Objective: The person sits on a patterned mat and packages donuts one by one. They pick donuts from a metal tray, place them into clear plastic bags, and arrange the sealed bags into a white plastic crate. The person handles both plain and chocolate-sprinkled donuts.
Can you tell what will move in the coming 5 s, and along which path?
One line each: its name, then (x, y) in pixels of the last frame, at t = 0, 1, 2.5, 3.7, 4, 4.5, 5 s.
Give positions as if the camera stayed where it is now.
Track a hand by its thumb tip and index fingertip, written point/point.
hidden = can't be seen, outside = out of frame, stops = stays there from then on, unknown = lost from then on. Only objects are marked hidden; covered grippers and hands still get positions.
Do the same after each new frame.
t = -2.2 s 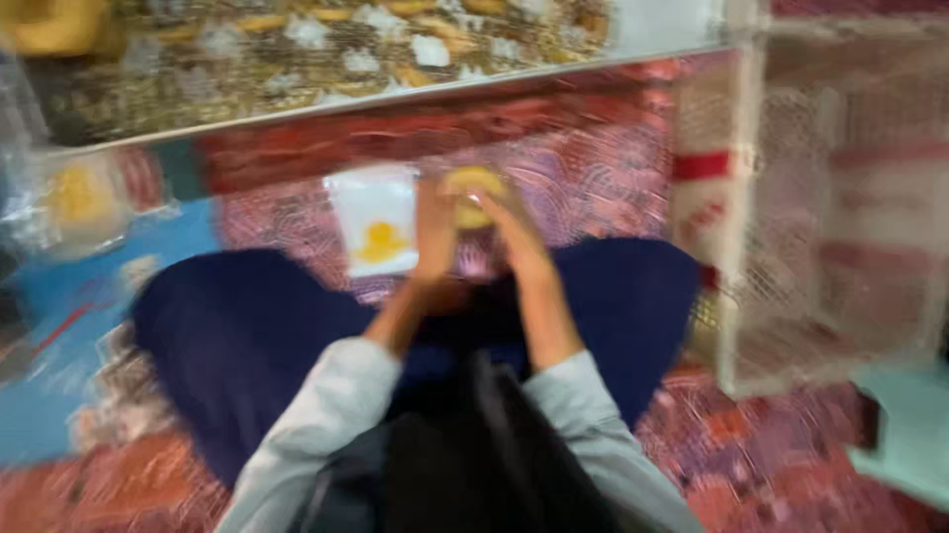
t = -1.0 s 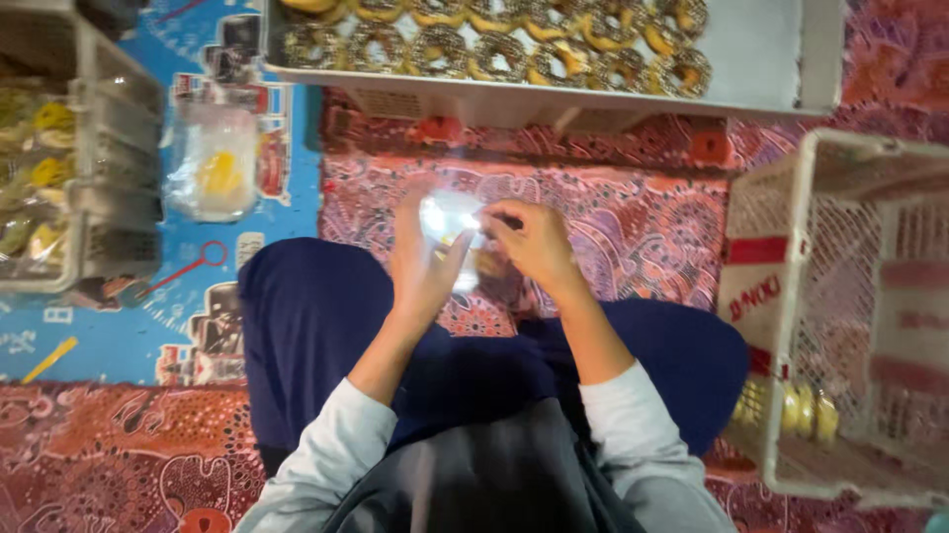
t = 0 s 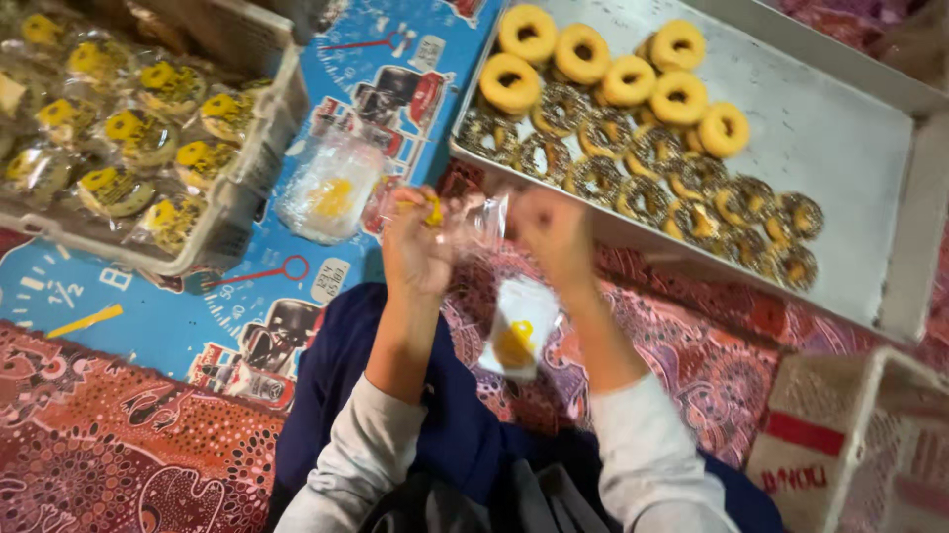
clear plastic bag with yellow logo: (452, 218) (447, 238) (401, 393) (436, 338) (431, 339) (582, 328) hidden
chocolate-sprinkled donut: (509, 83) (462, 273) (390, 448) (440, 353) (439, 347) (589, 330) hidden
left hand: (428, 198)/(418, 191) (425, 249)/(463, 210) (377, 354)/(394, 348) (400, 339)/(406, 341) (414, 347)/(408, 360) (514, 300)/(522, 285) (543, 284)/(537, 269)
right hand: (501, 213)/(504, 204) (468, 311)/(495, 263) (416, 394)/(411, 381) (472, 331)/(464, 332) (486, 346)/(484, 349) (599, 305)/(609, 297) (555, 281)/(549, 272)

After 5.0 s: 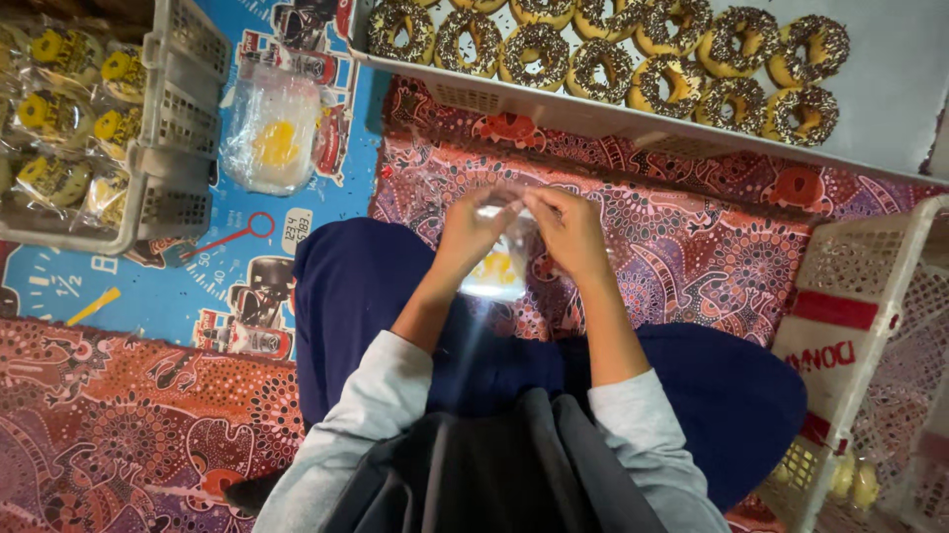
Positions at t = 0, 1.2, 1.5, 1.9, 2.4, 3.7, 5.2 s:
clear plastic bag with yellow logo: (501, 237) (416, 172) (403, 176) (409, 161) (411, 166) (381, 327) (575, 246)
chocolate-sprinkled donut: outside outside outside (430, 68) (367, 191) (351, 364) (577, 246)
left hand: (518, 206)/(512, 190) (389, 151)/(383, 135) (380, 156)/(378, 150) (370, 153)/(399, 146) (388, 170)/(431, 142) (353, 305)/(361, 292) (511, 236)/(510, 218)
right hand: (529, 201)/(524, 191) outside outside (537, 92)/(559, 32) (453, 223)/(459, 167) (452, 256)/(447, 230) (597, 229)/(598, 227)

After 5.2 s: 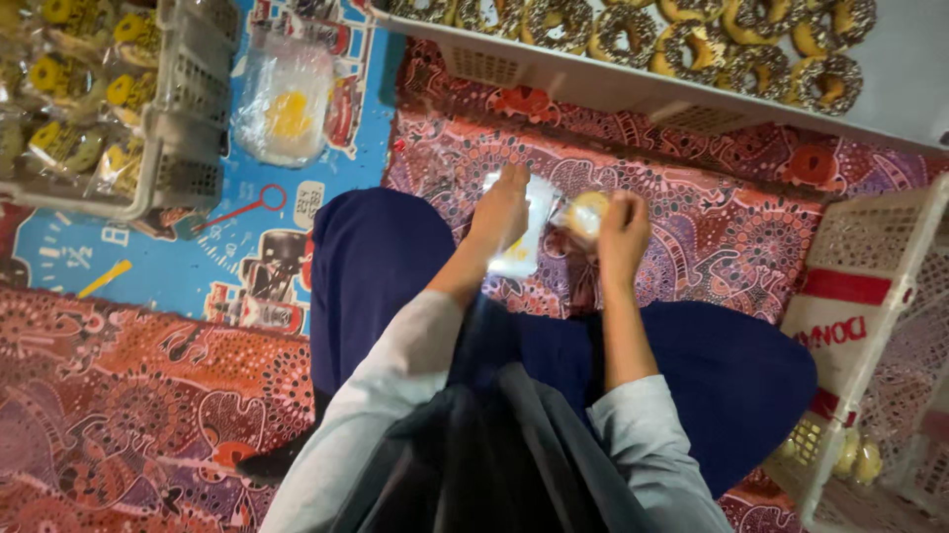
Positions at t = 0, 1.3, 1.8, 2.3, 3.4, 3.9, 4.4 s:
clear plastic bag with yellow logo: (584, 218) (598, 245) stops
chocolate-sprinkled donut: (587, 215) (597, 244) stops
clear plastic bag with yellow logo: (517, 225) (487, 130) (442, 119) (445, 132) (414, 306) (407, 292) (400, 269)
chocolate-sprinkled donut: outside outside (619, 11) (461, 145) (409, 319) (405, 296) (400, 274)
left hand: (521, 206)/(520, 188) (445, 109)/(434, 99) (388, 103)/(418, 94) (410, 129)/(461, 94) (406, 284)/(412, 273) (353, 264)/(353, 243) (369, 271)/(372, 285)
right hand: (606, 200)/(607, 199) (554, 76)/(559, 68) (610, 50)/outside (452, 182)/(479, 113) (419, 260)/(397, 235) (430, 283)/(422, 263) (436, 263)/(439, 267)

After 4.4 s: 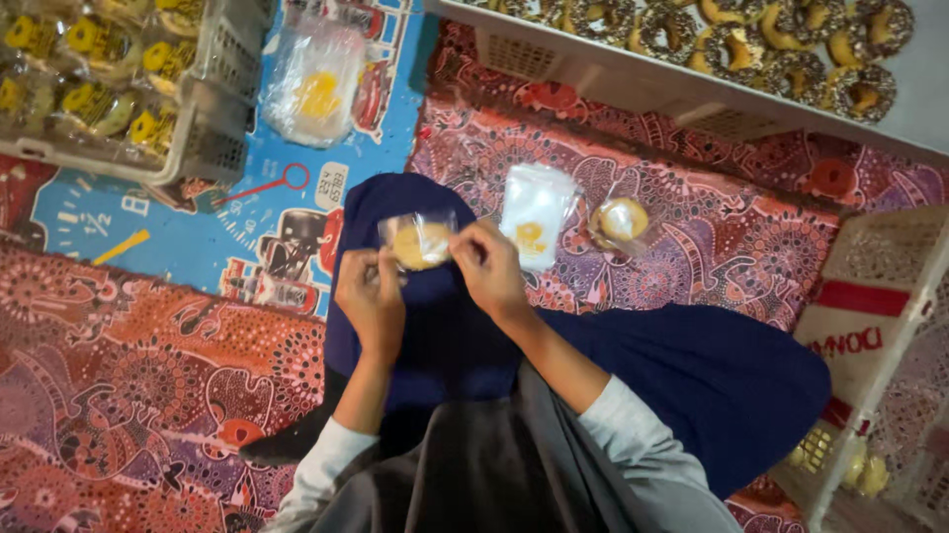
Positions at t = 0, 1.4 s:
clear plastic bag with yellow logo: (620, 222) (598, 211)
chocolate-sprinkled donut: (620, 221) (599, 211)
clear plastic bag with yellow logo: (420, 241) (593, 191)
chocolate-sprinkled donut: (421, 244) (592, 184)
left hand: (389, 243)/(392, 257) (573, 179)/(589, 174)
right hand: (455, 236)/(458, 239) (653, 232)/(651, 220)

